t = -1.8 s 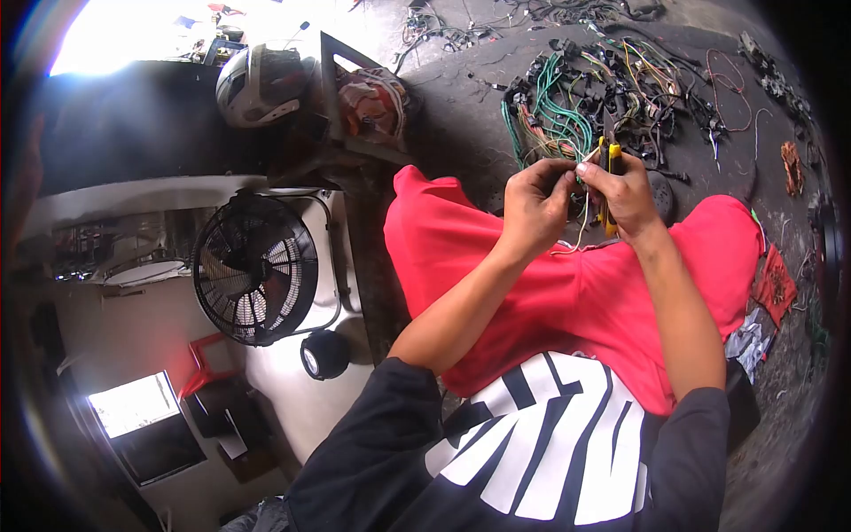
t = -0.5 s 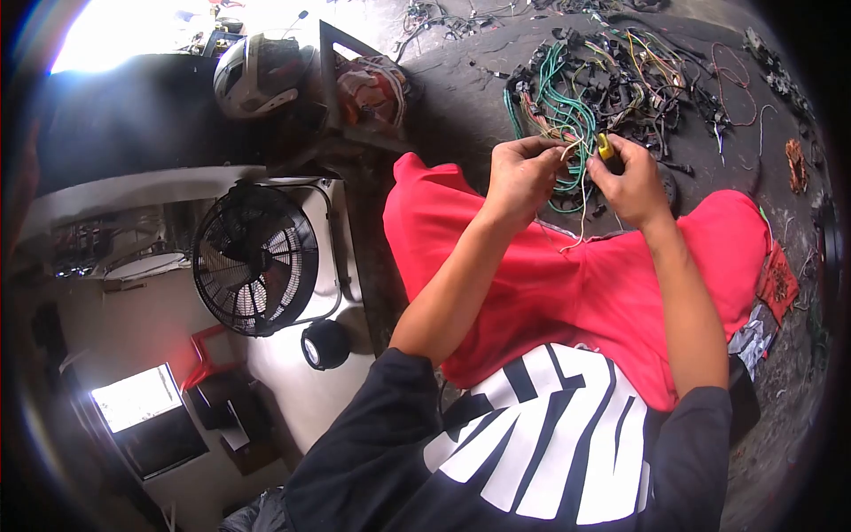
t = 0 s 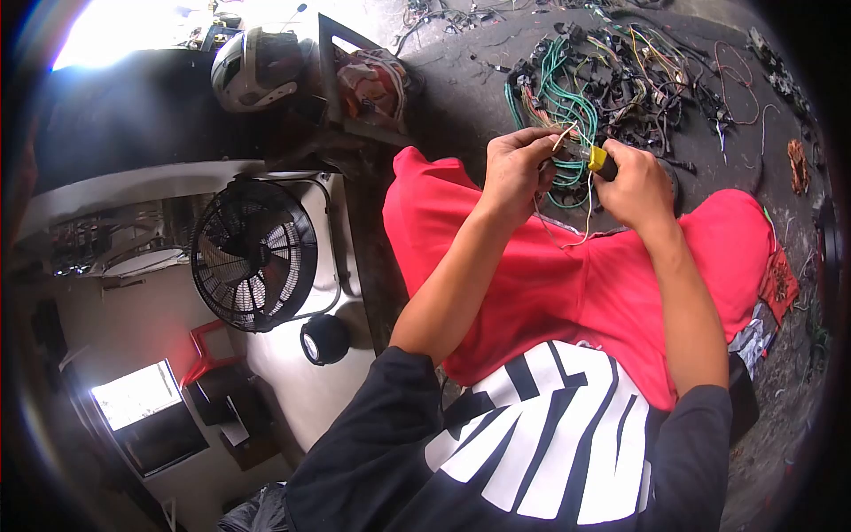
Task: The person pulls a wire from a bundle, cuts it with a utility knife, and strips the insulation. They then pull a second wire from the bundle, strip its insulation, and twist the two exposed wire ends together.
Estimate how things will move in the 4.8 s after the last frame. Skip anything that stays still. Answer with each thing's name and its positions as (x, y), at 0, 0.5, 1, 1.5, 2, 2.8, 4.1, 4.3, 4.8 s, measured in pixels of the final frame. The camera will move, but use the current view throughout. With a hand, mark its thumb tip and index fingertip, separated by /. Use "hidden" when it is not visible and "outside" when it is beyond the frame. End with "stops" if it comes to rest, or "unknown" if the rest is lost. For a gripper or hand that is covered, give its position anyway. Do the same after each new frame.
yellow and black utility knife: (600, 161) (600, 156) (596, 156) (706, 109) (603, 159) (596, 159) (627, 143) (630, 139) (610, 158)
thin cream wire: (589, 199) (591, 202) (590, 203) (596, 186) (594, 197) (600, 213) (615, 200) (616, 200) (591, 191)
left hand: (554, 138)/(565, 134) (565, 148)/(570, 139) (566, 153)/(573, 155) (544, 158)/(554, 151) (559, 138)/(565, 131) (568, 147)/(575, 141) (591, 160)/(591, 157) (591, 155)/(594, 156) (571, 145)/(576, 139)
right hand: (602, 175)/(605, 152) (605, 166)/(610, 142) (611, 165)/(606, 149) (693, 107)/(697, 110) (603, 168)/(604, 145) (601, 164)/(607, 149) (602, 148)/(606, 155) (611, 135)/(615, 148) (602, 165)/(610, 145)

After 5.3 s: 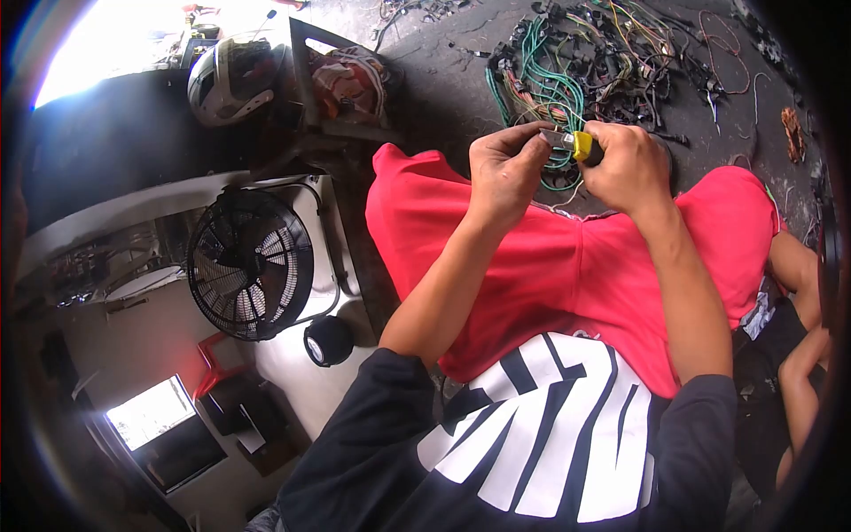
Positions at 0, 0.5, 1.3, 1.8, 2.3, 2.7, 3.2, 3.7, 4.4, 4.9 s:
yellow and black utility knife: (582, 146) (683, 87) (615, 144) (614, 142) (593, 150) (590, 154) (687, 88) (599, 149) (643, 109) (604, 127)
thin cream wire: (576, 192) (587, 160) (585, 192) (582, 201) (579, 191) (580, 193) (600, 168) (582, 196) (600, 166) (573, 112)
left hand: (545, 136)/(552, 127) (520, 146)/(524, 142) (573, 153)/(573, 163) (562, 144)/(568, 148) (549, 136)/(557, 132) (550, 142)/(558, 132) (539, 157)/(547, 154) (567, 150)/(571, 149) (561, 149)/(565, 152) (536, 135)/(541, 123)
right hand: (596, 156)/(586, 128) (662, 87)/(666, 88) (588, 152)/(585, 155) (590, 144)/(585, 143) (597, 152)/(608, 143) (596, 158)/(609, 149) (675, 97)/(676, 91) (584, 149)/(588, 144) (623, 109)/(627, 111) (581, 141)/(586, 129)

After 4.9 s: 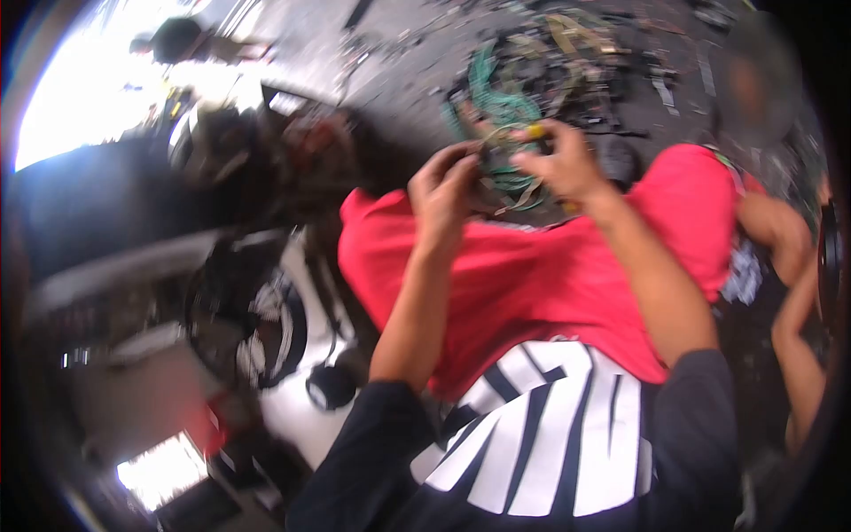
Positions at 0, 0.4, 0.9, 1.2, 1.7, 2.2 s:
yellow and black utility knife: (539, 137) (705, 87) (650, 301) (637, 281) hidden hidden
thin cream wire: (503, 130) (524, 196) (538, 195) (540, 170) (337, 143) (214, 274)
left hand: (472, 159)/(476, 147) (459, 150)/(461, 141) (483, 171)/(482, 166) (470, 117)/(468, 126) unknown
right hand: (518, 155)/(523, 143) (697, 96)/(698, 62) (644, 297)/(648, 302) (628, 293)/(630, 293) (678, 187)/(674, 184) (449, 146)/(455, 171)

